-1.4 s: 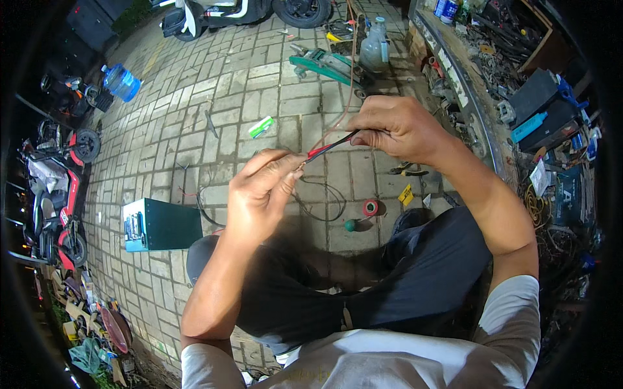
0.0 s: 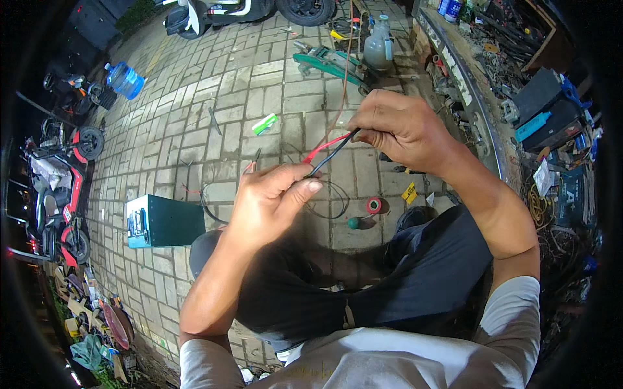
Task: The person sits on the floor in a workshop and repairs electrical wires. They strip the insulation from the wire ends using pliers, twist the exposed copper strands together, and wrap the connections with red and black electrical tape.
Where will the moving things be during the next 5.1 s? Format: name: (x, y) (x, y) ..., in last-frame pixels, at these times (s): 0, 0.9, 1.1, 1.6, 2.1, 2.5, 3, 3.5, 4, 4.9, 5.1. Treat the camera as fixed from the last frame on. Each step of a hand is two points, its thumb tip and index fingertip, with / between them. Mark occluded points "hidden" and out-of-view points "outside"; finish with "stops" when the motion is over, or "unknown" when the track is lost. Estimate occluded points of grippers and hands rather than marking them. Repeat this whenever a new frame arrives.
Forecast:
red and black spliced wires: (323, 156) (331, 158) (329, 165) (324, 178) (349, 163) (373, 149) (403, 132) (327, 123) (326, 117) (281, 155) (283, 164)
black electrical tape roll: hidden hidden hidden hidden hidden hidden hidden (522, 100) (330, 131) (325, 172) (334, 199)
left hand: (317, 183)/(311, 173) (311, 168)/(304, 188) (312, 173)/(301, 197) (303, 185)/(298, 189) (321, 149)/(316, 148) (345, 138)/(343, 147) (397, 131)/(394, 142) (324, 131)/(320, 124) (330, 145)/(319, 129) (319, 196)/(306, 157) (307, 197)/(306, 178)
right hand: (358, 139)/(354, 124) (355, 143)/(351, 133) (352, 158)/(344, 149) (345, 172)/(340, 168) unknown

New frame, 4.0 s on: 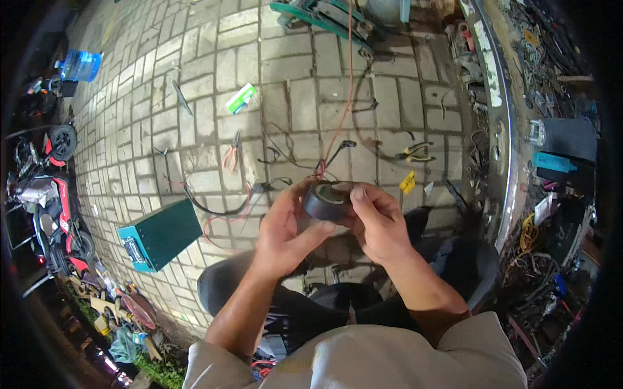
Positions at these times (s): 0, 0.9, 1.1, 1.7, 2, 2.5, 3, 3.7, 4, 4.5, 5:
red and black spliced wires: (322, 170) (277, 321) (279, 314) (306, 307) (303, 303) (307, 298) (302, 303) (300, 304) (347, 292) (407, 316) (419, 293)
black electrical tape roll: (327, 201) (323, 324) (331, 322) (342, 300) (338, 304) (326, 320) (325, 313) (330, 303) (377, 305) (427, 335) (420, 304)
left hand: (328, 227)/(313, 184) (317, 332)/(304, 324) (306, 326)/(303, 317) (313, 316)/(316, 316) (308, 311)/(310, 316) (299, 308)/(301, 309) (297, 310)/(300, 297) (289, 310)/(285, 296) (330, 306)/(335, 290) (390, 314)/(392, 299) (401, 312)/(409, 293)
right hand: (353, 198)/(337, 190) (334, 334)/(323, 319) (348, 328)/(328, 316) (347, 281)/(329, 290) (341, 283)/(333, 309) (329, 331)/(328, 300) (329, 314)/(330, 314) (356, 288)/(315, 290) (407, 292)/(367, 293) (447, 335)/(428, 327) (430, 307)/(417, 304)

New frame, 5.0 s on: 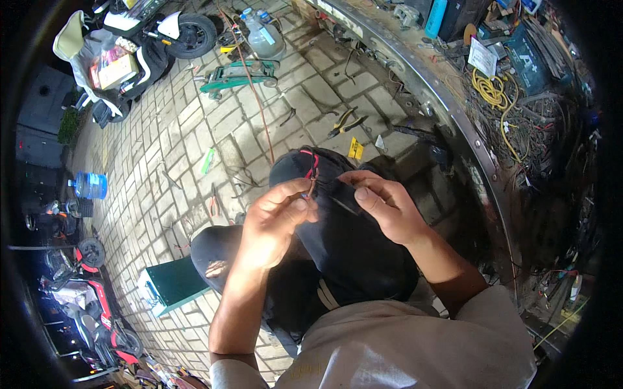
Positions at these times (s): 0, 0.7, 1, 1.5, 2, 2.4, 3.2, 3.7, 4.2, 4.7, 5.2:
red and black spliced wires: (312, 173) (307, 182) (304, 182) (304, 182) (305, 174) (286, 178) (245, 196) (255, 191) (254, 204) (231, 210) (236, 202)
black electrical tape roll: (347, 197) (326, 199) (327, 196) (330, 202) (323, 208) (308, 191) (275, 210) (274, 206) (260, 199) (249, 203) (267, 205)
left hand: (304, 201)/(310, 183) (301, 211)/(303, 190) (299, 207)/(300, 193) (306, 211)/(307, 196) (303, 186)/(314, 184) (285, 188)/(290, 187) (252, 198)/(257, 192) (268, 202)/(262, 188) (239, 184)/(258, 189) (223, 194)/(237, 191) (245, 203)/(247, 188)
right hand: (359, 191)/(352, 203) (331, 187)/(340, 211) (334, 183)/(333, 202) (352, 183)/(323, 186) (342, 221)/(330, 208) (303, 201)/(328, 199) (273, 222)/(284, 209) (280, 200)/(272, 199) (268, 200)/(280, 209) (264, 219)/(264, 195) (263, 216)/(268, 201)

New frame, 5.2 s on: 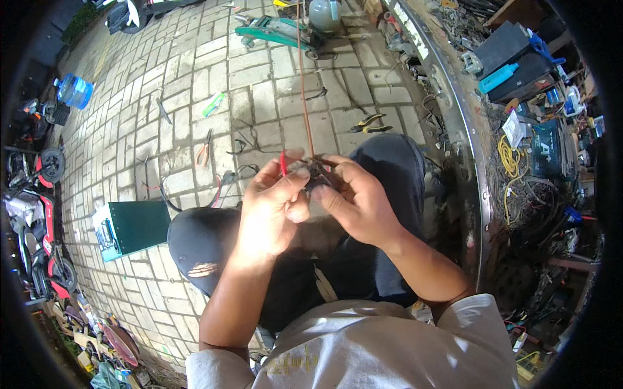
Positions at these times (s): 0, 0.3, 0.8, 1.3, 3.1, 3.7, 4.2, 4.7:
red and black spliced wires: (286, 166) (286, 166) (285, 157) (290, 175) (290, 183) (275, 189) (279, 170) (280, 161)
black electrical tape roll: (320, 182) (332, 188) (312, 174) (306, 162) (299, 178) (293, 178) (320, 182) (299, 169)
left hand: (300, 172)/(304, 155) (305, 181)/(292, 140) (294, 159)/(301, 155) (280, 153)/(296, 159) (283, 154)/(290, 162) (275, 160)/(284, 166) (298, 185)/(296, 159) (287, 160)/(289, 160)
right hand: (316, 193)/(319, 177) (345, 168)/(334, 182) (326, 153)/(308, 187) (313, 173)/(321, 178) (305, 175)/(308, 183) (303, 193)/(302, 179) (328, 168)/(314, 178) (313, 163)/(308, 173)

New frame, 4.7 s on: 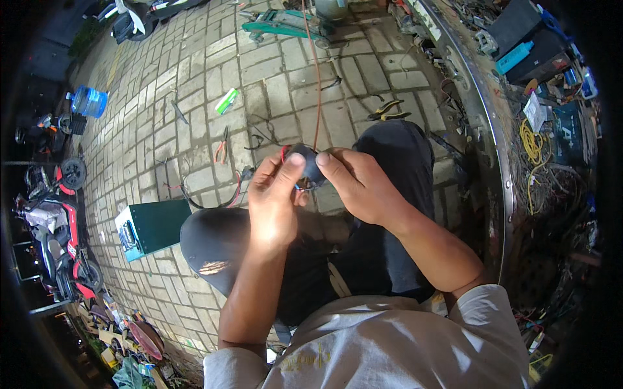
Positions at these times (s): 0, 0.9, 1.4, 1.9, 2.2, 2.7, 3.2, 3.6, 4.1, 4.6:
red and black spliced wires: (287, 158) (292, 163) (294, 155) (284, 186) (288, 186) (305, 203) (303, 176) (295, 162) (297, 164) (285, 161)
black electrical tape roll: (307, 164) (327, 192) (312, 171) (287, 167) (296, 173) (324, 180) (335, 180) (324, 199) (321, 169) (311, 174)
left hand: (293, 157)/(297, 156) (305, 166)/(306, 155) (293, 160)/(305, 154) (263, 149)/(273, 155) (277, 156)/(293, 160) (316, 162)/(327, 168) (281, 142)/(296, 143) (302, 141)/(312, 141) (316, 175)/(317, 157) (298, 160)/(301, 150)
right hand: (320, 158)/(318, 168) (318, 186)/(324, 190) (329, 161)/(316, 176) (309, 185)/(305, 166) (310, 174)/(312, 165) (323, 207)/(330, 193) (323, 203)/(336, 187) (323, 216)/(324, 196) (324, 188)/(334, 162) (331, 189)/(323, 165)

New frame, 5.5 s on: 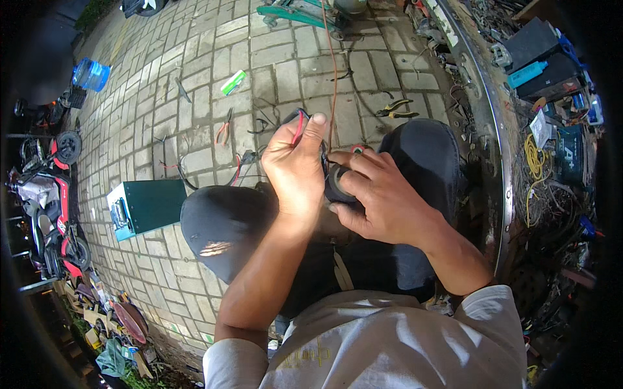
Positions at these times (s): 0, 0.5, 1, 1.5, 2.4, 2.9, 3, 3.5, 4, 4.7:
red and black spliced wires: (301, 130) (347, 133) (321, 125) (327, 144) (306, 143) (323, 143) (327, 147) (309, 170) (318, 144) (329, 176)
black electrical tape roll: (342, 184) (356, 167) (339, 150) (340, 142) (352, 157) (356, 161) (356, 153) (323, 155) (351, 155) (337, 157)
left hand: (318, 117)/(319, 134) (334, 129)/(351, 131) (320, 136)/(323, 133) (311, 118)/(327, 125) (331, 160)/(311, 152) (335, 168)/(328, 151) (336, 160)/(334, 145) (304, 136)/(309, 143) (327, 152)/(320, 154) (315, 140)/(324, 148)
right hand: (342, 210)/(346, 185) (355, 177)/(355, 171) (355, 146)/(354, 144) (358, 151)/(366, 147) (358, 161)/(362, 155) (364, 165)/(353, 154) (355, 158)/(350, 156) (352, 168)/(353, 141) (352, 168)/(360, 158) (340, 148)/(349, 158)

